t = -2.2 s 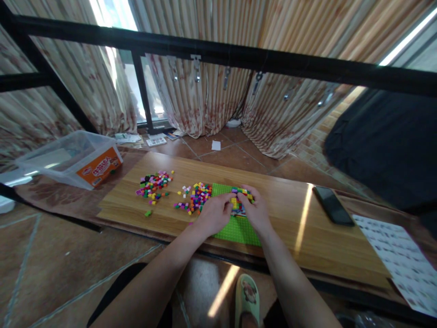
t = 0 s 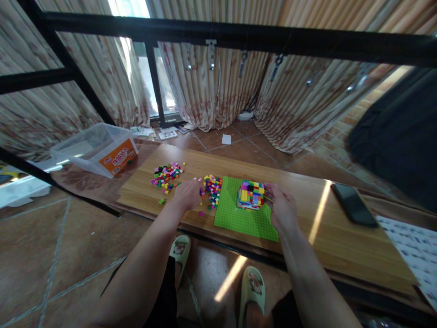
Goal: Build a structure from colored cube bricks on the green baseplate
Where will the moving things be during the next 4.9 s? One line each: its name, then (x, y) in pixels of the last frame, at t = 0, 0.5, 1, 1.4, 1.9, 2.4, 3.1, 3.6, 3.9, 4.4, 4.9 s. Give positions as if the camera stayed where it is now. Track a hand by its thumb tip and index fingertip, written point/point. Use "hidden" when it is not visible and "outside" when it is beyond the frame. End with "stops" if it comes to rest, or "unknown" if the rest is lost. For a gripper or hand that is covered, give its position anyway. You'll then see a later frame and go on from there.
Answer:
dark green cube brick: hidden hidden hidden hidden hidden (250, 184) (257, 183) (276, 181) (276, 183) (267, 184) (267, 184)
left hand: (200, 193)/(203, 194) (192, 190)/(193, 192) (195, 196)/(197, 199) (221, 187)/(223, 188) (239, 186)/(243, 188) (245, 187)/(248, 188) (260, 184)/(256, 184) (244, 184)/(247, 188) (245, 185)/(248, 189) (246, 186)/(247, 187) (242, 186)/(248, 187)
right hand: (272, 183)/(266, 187) (270, 184)/(265, 187) (268, 185)/(265, 187) (268, 184)/(264, 185) (268, 185)/(263, 185) (259, 187)/(255, 181) (259, 185)/(254, 187) (281, 180)/(281, 180) (279, 182)/(279, 181) (269, 185)/(268, 185) (270, 184)/(268, 184)

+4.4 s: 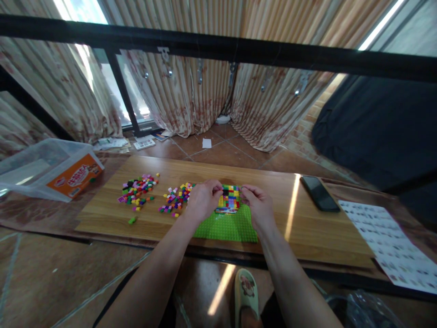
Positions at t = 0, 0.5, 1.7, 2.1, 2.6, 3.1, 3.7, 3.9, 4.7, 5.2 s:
dark green cube brick: (240, 188) (241, 188) (240, 186) (225, 190) (221, 189) (219, 187) (221, 188) (220, 188) hidden hidden
left hand: (221, 192)/(223, 192) (217, 193)/(223, 193) (218, 192)/(220, 184) (226, 193)/(225, 192) (221, 192)/(222, 190) (216, 191)/(222, 190) (218, 192)/(222, 188) (216, 188)/(220, 188) (221, 188)/(223, 186) (191, 186)/(196, 185)
right hand: (242, 188)/(242, 188) (242, 188)/(242, 187) (242, 187)/(240, 184) (227, 195)/(227, 192) (231, 192)/(231, 191) (244, 188)/(242, 188) (239, 189)/(237, 189) stops

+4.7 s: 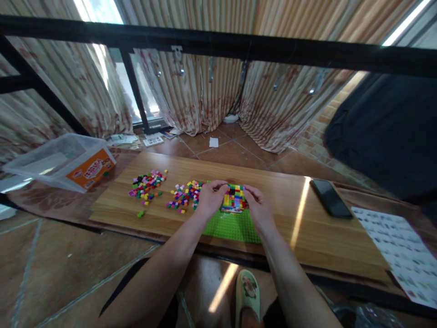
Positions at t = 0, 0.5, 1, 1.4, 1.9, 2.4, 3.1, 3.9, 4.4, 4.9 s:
red cube brick: hidden hidden hidden hidden (187, 186) (219, 190) (227, 190) (228, 189) (228, 189) hidden
left hand: (227, 187)/(230, 186) (198, 184)/(203, 183) (182, 195)/(187, 194) (185, 192)/(188, 194) (193, 185)/(194, 184) (219, 193)/(223, 192) (225, 193)/(229, 192) (228, 190)/(226, 191) (228, 190)/(227, 190) (223, 188)/(224, 191)

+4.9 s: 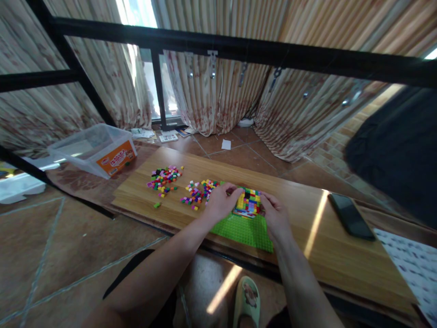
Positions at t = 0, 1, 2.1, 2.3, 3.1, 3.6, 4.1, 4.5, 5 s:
yellow cube brick: hidden hidden hidden (206, 186) (227, 194) (228, 191) (240, 194) (239, 193) (243, 194)
left hand: (239, 190)/(239, 192) (203, 185)/(205, 182) (205, 188)/(209, 182) (206, 190)/(211, 186) (231, 196)/(237, 196) (229, 197)/(235, 195) (239, 196)/(240, 196) (236, 195)/(240, 196) (240, 195)/(244, 200)
right hand: (260, 195)/(257, 193) (260, 194)/(257, 193) (211, 201)/(204, 198) (210, 202)/(204, 199) (231, 193)/(229, 201) (277, 195)/(273, 201) (273, 194)/(270, 198) (271, 193)/(268, 199) (270, 194)/(266, 198)

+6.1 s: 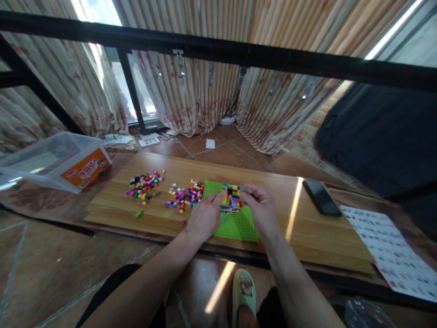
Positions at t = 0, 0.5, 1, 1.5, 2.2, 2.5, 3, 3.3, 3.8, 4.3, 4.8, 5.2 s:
left hand: (215, 206)/(226, 192) (217, 202)/(224, 189) (218, 204)/(225, 191) (218, 205)/(224, 192) (219, 206)/(230, 195) (219, 206)/(228, 195) (216, 210)/(228, 194) (203, 193)/(205, 175) (180, 180)/(179, 166) (180, 182)/(181, 171) (216, 197)/(216, 197) (228, 195)/(227, 199)
right hand: (242, 193)/(243, 188) (236, 197)/(236, 192) (235, 196)/(230, 193) (231, 196)/(229, 193) (229, 196)/(231, 189) (234, 196)/(235, 187) (237, 193)/(237, 186) (251, 187)/(249, 183) (195, 221)/(188, 221) (191, 216)/(186, 219) (218, 193)/(216, 193) (224, 193)/(223, 195)

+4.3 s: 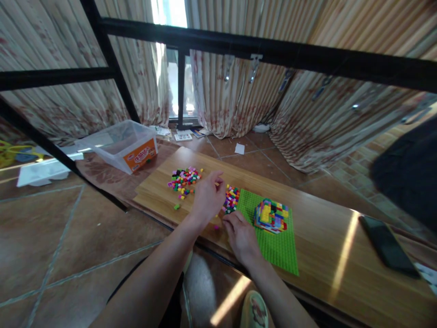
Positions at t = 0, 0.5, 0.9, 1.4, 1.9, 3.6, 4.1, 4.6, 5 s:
magenta cube brick: hidden (264, 210) (272, 208) (260, 197) (263, 205) (260, 208) (262, 210) (261, 211) (263, 207)
left hand: (223, 185)/(225, 174) (269, 212)/(266, 211) (281, 213)/(277, 216) (267, 200)/(262, 200) (265, 209)/(264, 211) (261, 210)/(264, 212) (263, 213)/(266, 216) (262, 215)/(264, 217) (265, 210)/(269, 212)
right hand: (226, 221)/(220, 223) (269, 207)/(264, 207) (276, 209)/(272, 210) (290, 210)/(286, 208) (277, 212)/(271, 210) (278, 209)/(281, 200) (275, 209)/(278, 201) (277, 209)/(278, 201) (293, 207)/(290, 203)

